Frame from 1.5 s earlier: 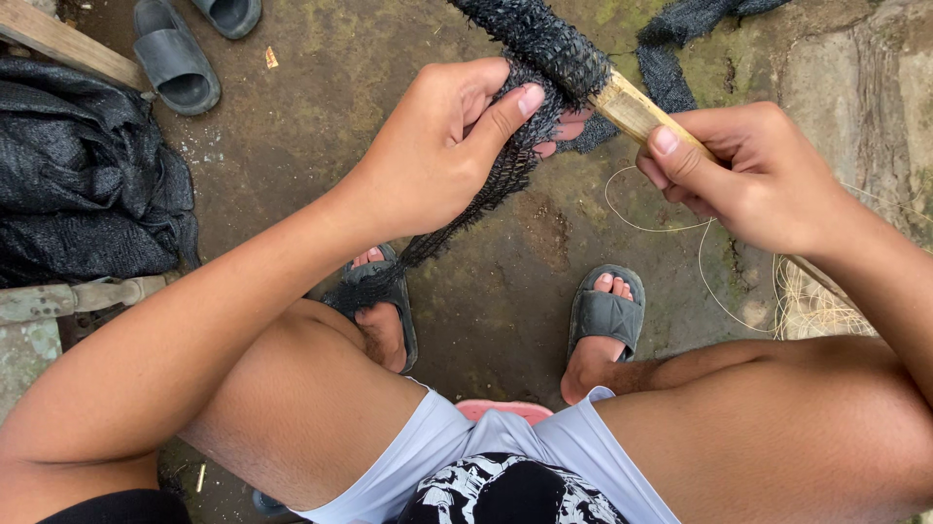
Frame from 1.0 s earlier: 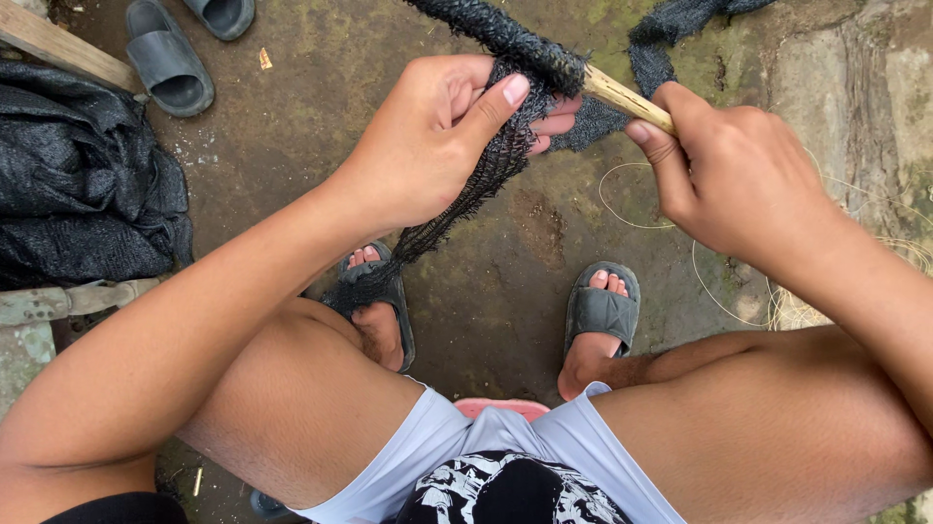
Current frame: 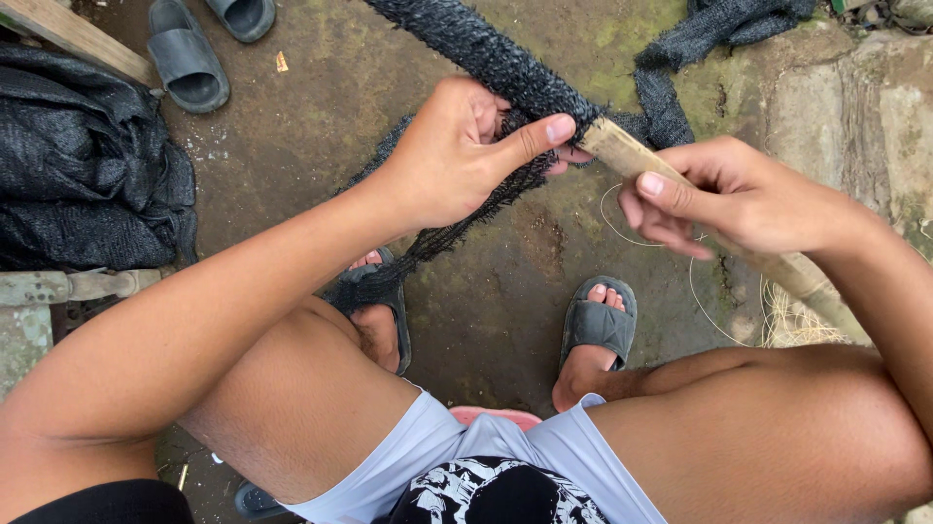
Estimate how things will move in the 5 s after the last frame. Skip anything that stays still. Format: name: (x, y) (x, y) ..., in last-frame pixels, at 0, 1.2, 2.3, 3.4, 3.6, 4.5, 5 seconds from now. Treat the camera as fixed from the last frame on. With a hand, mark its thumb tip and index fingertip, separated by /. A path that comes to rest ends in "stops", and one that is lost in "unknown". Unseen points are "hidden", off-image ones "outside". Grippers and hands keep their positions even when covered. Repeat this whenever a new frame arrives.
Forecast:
flat bamboo stick: (606, 141) (611, 115) (596, 125) (601, 135) (610, 142) (614, 126) (619, 126)
black mesh netting strip: (496, 198) (500, 181) (529, 179) (499, 193) (507, 197) (512, 187) (518, 198)
left hand: (565, 128)/(555, 154) (536, 111)/(575, 128) (551, 130)/(508, 159) (554, 127)/(520, 168) (558, 141)/(551, 168) (552, 134)/(507, 157) (566, 144)/(532, 157)
right hand: (639, 185)/(641, 220) (649, 152)/(672, 178) (631, 167)/(660, 186) (620, 174)/(629, 200) (631, 171)/(617, 196) (640, 163)/(638, 200) (644, 159)/(642, 202)

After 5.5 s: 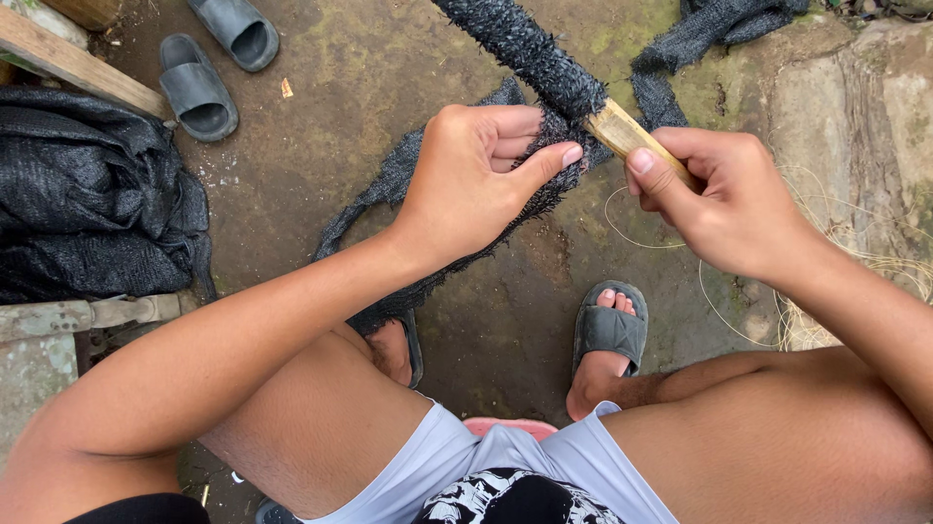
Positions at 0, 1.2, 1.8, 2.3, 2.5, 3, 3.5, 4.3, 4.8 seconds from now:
flat bamboo stick: (612, 127) (594, 129) (599, 118) (596, 108) (589, 107) (594, 105) (595, 114) (580, 132) (615, 113)
black mesh netting strip: (525, 210) (500, 207) (502, 207) (521, 202) (517, 203) (521, 197) (524, 204) (491, 202) (507, 194)
left hand: (573, 151)/(550, 161) (559, 122)/(561, 123) (553, 135)/(563, 133) (559, 138)/(574, 130) (561, 134)/(575, 128) (558, 137)/(562, 145) (563, 139)/(565, 151) (554, 111)/(533, 143) (547, 126)/(566, 126)
right hand: (634, 159)/(644, 195) (644, 161)/(643, 219) (662, 156)/(658, 216) (655, 152)/(651, 208) (643, 150)/(656, 200) (650, 148)/(668, 188) (637, 158)/(671, 164) (600, 181)/(611, 187) (640, 151)/(647, 196)

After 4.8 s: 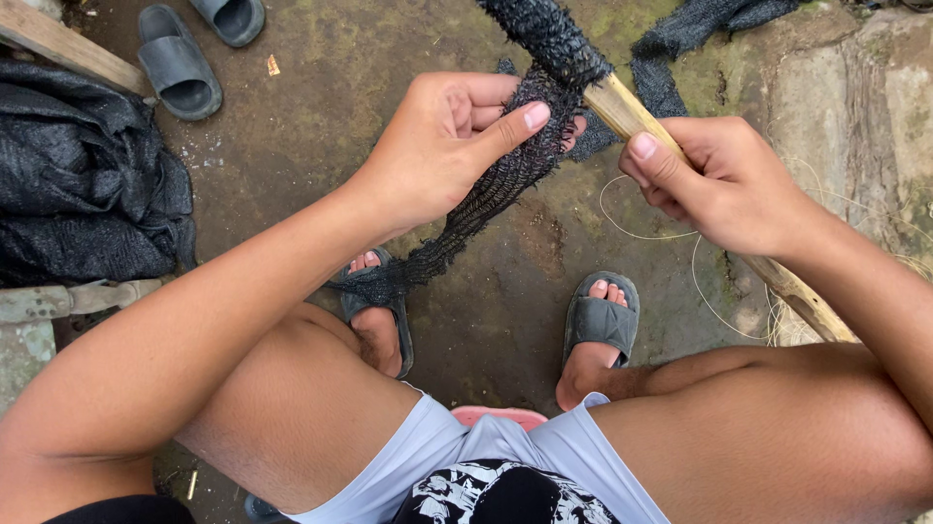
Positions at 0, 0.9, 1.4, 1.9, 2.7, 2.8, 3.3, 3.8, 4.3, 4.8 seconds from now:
flat bamboo stick: (612, 102) (609, 100) (590, 97) (585, 102) (603, 94) (600, 87) (601, 85) (569, 110) (596, 100) (607, 67)
black mesh netting strip: (499, 186) (518, 192) (515, 191) (486, 179) (485, 184) (483, 182) (479, 197) (468, 177) (482, 168) (490, 173)
left hand: (542, 115)/(561, 116) (553, 133)/(572, 116) (553, 128)/(557, 126) (536, 102)/(542, 117) (533, 129)/(556, 110) (533, 121)/(556, 104) (538, 121)/(554, 104) (534, 93)/(533, 101) (536, 92)/(515, 103) (545, 90)/(558, 78)
right hand: (637, 144)/(643, 189) (616, 140)/(637, 151) (611, 148)/(647, 112) (619, 162)/(618, 165) (632, 136)/(663, 175) (628, 131)/(663, 168) (639, 123)/(677, 113) (583, 175)/(615, 141) (628, 151)/(640, 196) (626, 124)/(630, 171)

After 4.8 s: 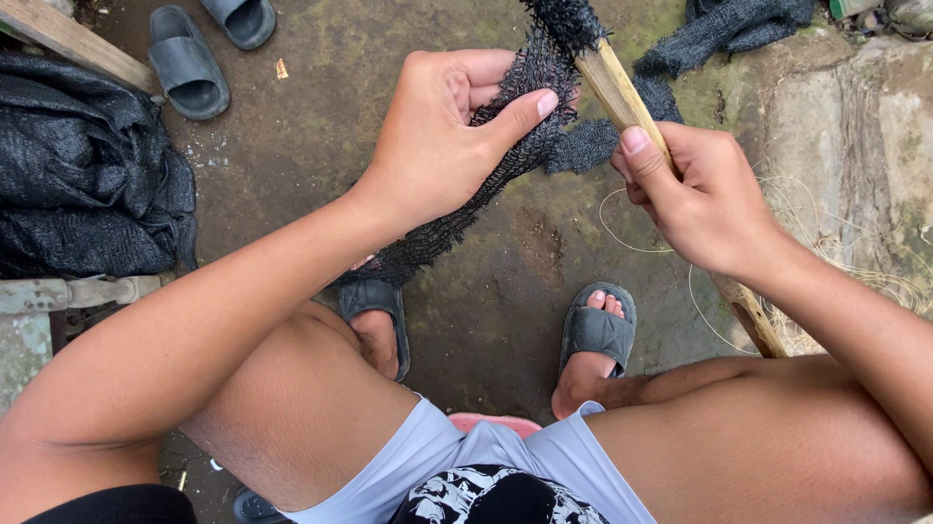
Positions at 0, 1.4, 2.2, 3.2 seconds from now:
flat bamboo stick: (609, 82) (591, 105) (614, 107) (605, 103)
black mesh netting strip: (493, 180) (482, 182) (488, 173) (475, 176)
left hand: (549, 102)/(562, 91) (543, 91)/(509, 125) (534, 95)/(554, 96) (522, 102)/(538, 105)
right hand: (627, 137)/(630, 183) (634, 174)/(643, 224) (659, 169)/(657, 221) (643, 161)/(656, 186)

